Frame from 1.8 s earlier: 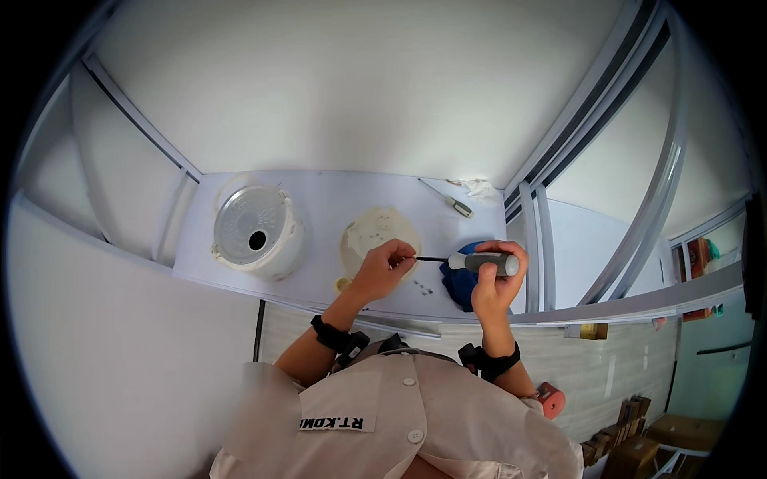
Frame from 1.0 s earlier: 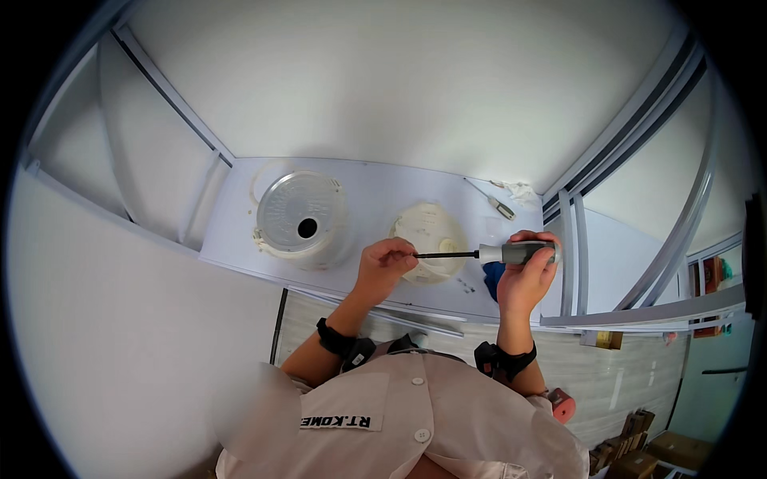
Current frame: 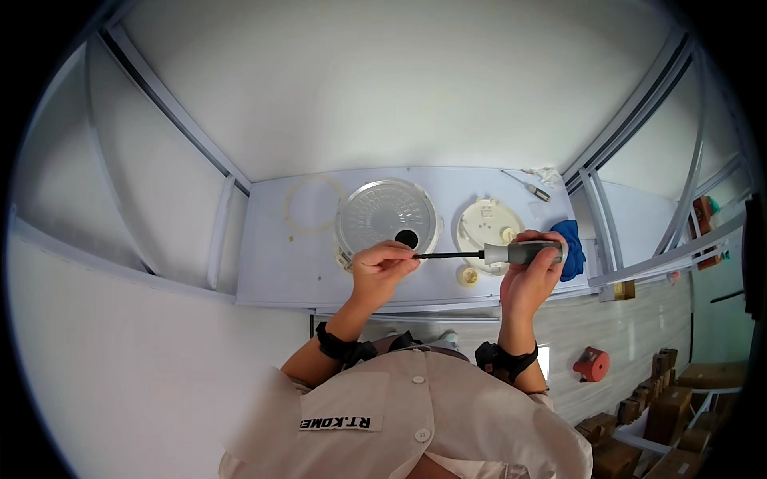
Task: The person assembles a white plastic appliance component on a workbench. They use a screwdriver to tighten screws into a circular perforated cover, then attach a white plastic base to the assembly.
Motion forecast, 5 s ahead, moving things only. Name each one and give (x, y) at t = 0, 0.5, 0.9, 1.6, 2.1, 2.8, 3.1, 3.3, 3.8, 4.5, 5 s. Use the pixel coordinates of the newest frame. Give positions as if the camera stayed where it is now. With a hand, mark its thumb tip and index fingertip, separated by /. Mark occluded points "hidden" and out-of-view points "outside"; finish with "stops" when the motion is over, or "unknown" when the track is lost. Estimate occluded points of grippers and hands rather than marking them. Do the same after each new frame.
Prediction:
large gray-handled screwdriver: (497, 254) (499, 247) (482, 245) (448, 238) (441, 239) (403, 236) (402, 231) (413, 243) (404, 238) (414, 230) (413, 240)
left hand: (413, 264)/(409, 257) (416, 263)/(410, 231) (403, 279)/(391, 244) (400, 272)/(392, 255) (401, 272)/(392, 255) (401, 271)/(392, 253) (401, 271)/(391, 252) (402, 271)/(391, 254) (403, 273)/(395, 261) stops
right hand: (546, 245)/(547, 233) (528, 242)/(557, 221) (492, 240)/(533, 210) (441, 238)/(480, 191) (430, 241)/(465, 191) (387, 252)/(411, 182) (376, 260)/(403, 185) (394, 249)/(407, 198) (398, 246)/(404, 199) (394, 251)/(416, 186) (408, 240)/(407, 205)

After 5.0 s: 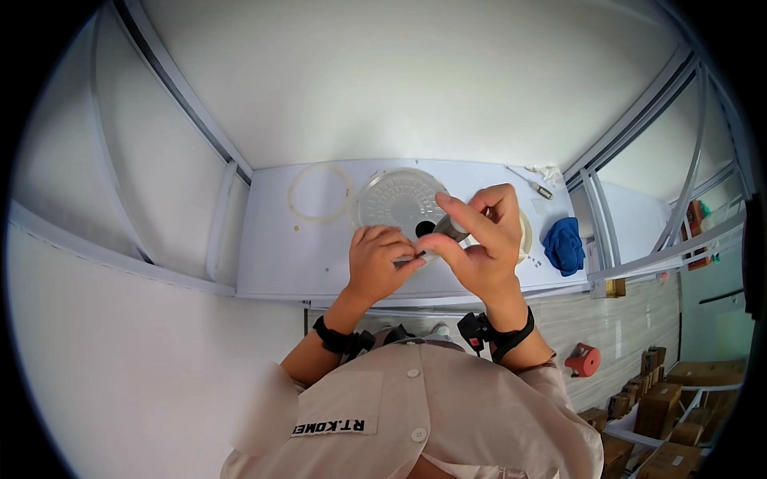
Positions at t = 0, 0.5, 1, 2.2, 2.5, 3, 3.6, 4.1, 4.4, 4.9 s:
large gray-handled screwdriver: (448, 229) (441, 234) (433, 246) (430, 227) (434, 223) (481, 228) (446, 263) (436, 264) (463, 220) (473, 248)
left hand: (420, 260)/(411, 257) (418, 259)/(409, 256) (419, 259)/(410, 256) (418, 259)/(409, 257) (420, 259)/(410, 256) (418, 263)/(414, 255) (408, 257)/(405, 257) (375, 250)/(361, 212) (378, 250)/(343, 210) (376, 238)/(364, 201)
right hand: (442, 228)/(444, 193) (433, 240)/(439, 191) (417, 269)/(425, 218) (414, 247)/(425, 196) (419, 237)/(442, 185) (467, 235)/(466, 195) (443, 268)/(431, 246) (421, 268)/(421, 242) (443, 220)/(452, 198) (449, 243)/(466, 223)

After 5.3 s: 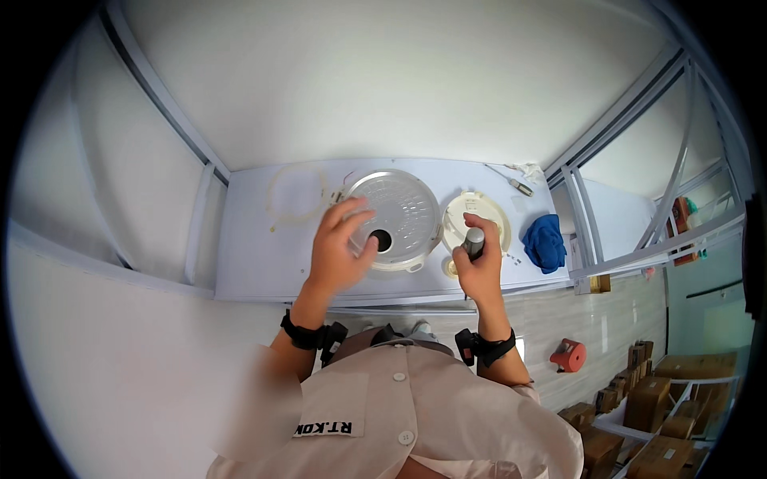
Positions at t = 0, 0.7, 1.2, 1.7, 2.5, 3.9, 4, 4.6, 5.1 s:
large gray-handled screwdriver: (473, 244) (573, 254) (584, 243) (581, 236) (591, 219) (562, 199) (561, 199) (514, 216) (463, 245)
small metal screw: hidden hidden hidden hidden (512, 228) (492, 214) (490, 214) (440, 228) hidden
left hand: (371, 241)/(373, 215) (473, 235)/(473, 230) (459, 227)/(458, 226) (466, 227)/(463, 227) (507, 229)/(506, 224) (491, 215)/(487, 212) (491, 218)/(485, 214) (418, 257)/(415, 233) (387, 287)/(389, 258)
right hand: (460, 246)/(466, 218) (573, 259)/(577, 228) (584, 250)/(582, 221) (581, 244)/(576, 216) (616, 224)/(615, 202) (585, 200)/(590, 176) (585, 200)/(591, 174) (519, 226)/(545, 189) (452, 253)/(486, 212)

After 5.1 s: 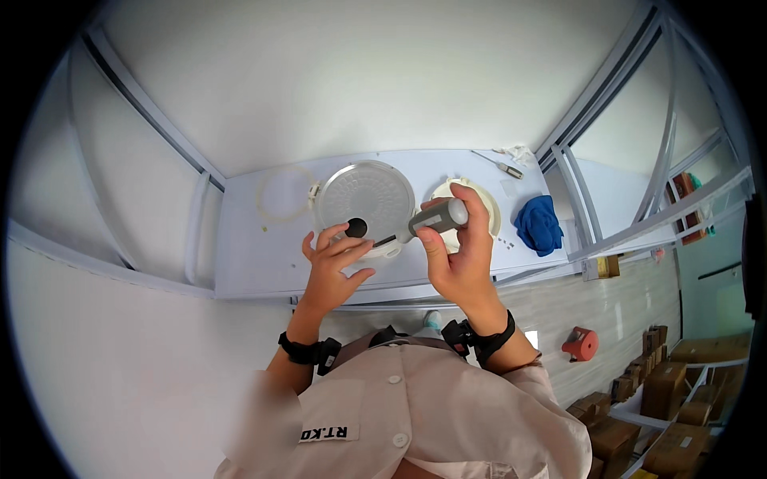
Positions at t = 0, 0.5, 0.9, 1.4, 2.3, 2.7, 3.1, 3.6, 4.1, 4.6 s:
large gray-handled screwdriver: (427, 223) (402, 221) (390, 215) (373, 222) (363, 226) (372, 209) (367, 212) (375, 211) (366, 224) (377, 218)
left hand: (371, 275)/(370, 246) (372, 275)/(371, 243) (372, 263)/(369, 244) (372, 251)/(368, 248) stops
right hand: (417, 231)/(447, 187) (390, 228)/(415, 184) (372, 225)/(393, 180) (360, 248)/(365, 187) (355, 244)/(357, 192) (362, 223)/(368, 177) (352, 237)/(358, 184) (357, 236)/(370, 182) (357, 242)/(359, 193) (368, 234)/(369, 183)

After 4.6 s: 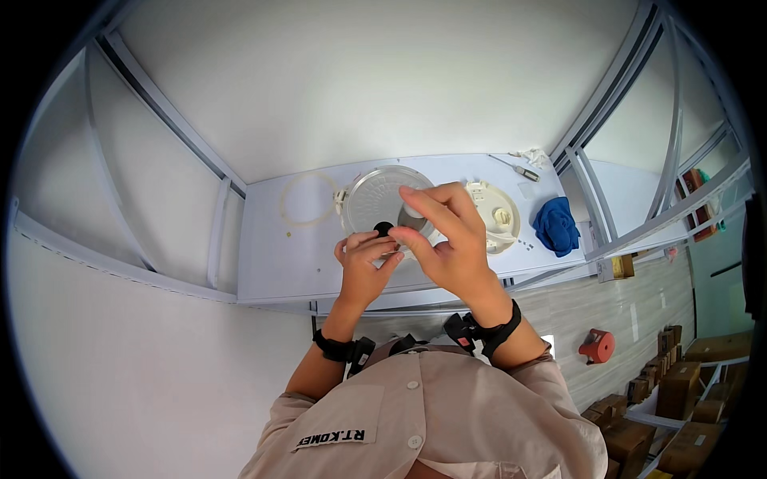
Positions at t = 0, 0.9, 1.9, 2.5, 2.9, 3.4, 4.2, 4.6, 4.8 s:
large gray-handled screwdriver: (411, 219) (412, 215) (402, 220) (453, 203) (444, 241) (421, 252) (553, 255) (582, 235) (579, 227)
left hand: (401, 256)/(396, 250) (400, 257)/(395, 249) (400, 255)/(396, 247) (398, 255)/(396, 252) (386, 253)/(390, 249) (371, 242)/(371, 237) (485, 251)/(489, 241) (477, 218)/(473, 210) (468, 214)/(465, 208)
right hand: (401, 235)/(403, 186) (404, 227)/(407, 186) (392, 238)/(401, 189) (448, 220)/(442, 175) (440, 248)/(432, 226) (407, 257)/(413, 236) (542, 246)/(549, 232) (570, 228)/(574, 222) (563, 225)/(568, 217)

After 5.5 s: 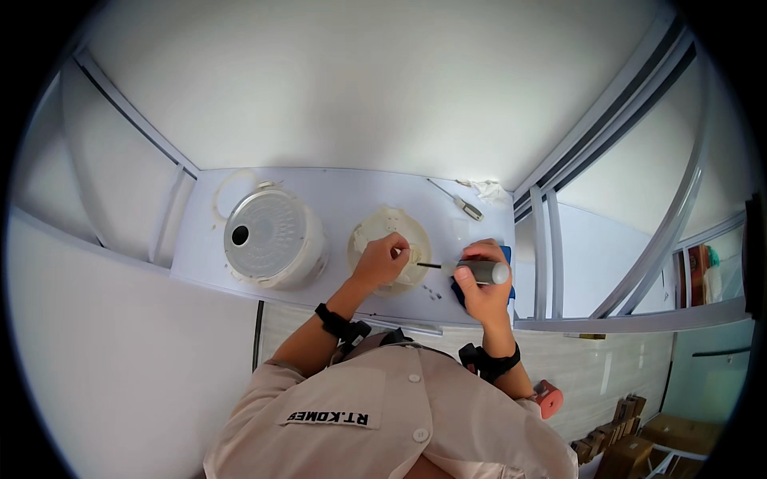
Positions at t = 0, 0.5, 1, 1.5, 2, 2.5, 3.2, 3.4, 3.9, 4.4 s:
large gray-handled screwdriver: (471, 271) (490, 269) (484, 270) (451, 279) (375, 298) (324, 297) (240, 262) (238, 262) (220, 263) (207, 262)
small metal screw: (407, 249) (414, 251) (406, 259) (376, 266) (325, 272) (288, 277) hidden hidden hidden hidden
left hand: (406, 252)/(404, 251) (412, 257)/(411, 247) (401, 265)/(404, 258) (371, 272)/(374, 263) (323, 277)/(323, 268) (286, 281)/(286, 272) (265, 278)/(261, 260) (266, 280)/(262, 262) stops
right hand: (451, 269)/(465, 254) (492, 273)/(500, 250) (504, 273)/(503, 247) (475, 286)/(478, 256) (389, 315)/(417, 271) (310, 303)/(418, 255) (240, 276)/(248, 228) (239, 277)/(243, 231) (222, 274)/(210, 232) (210, 262)/(196, 224)

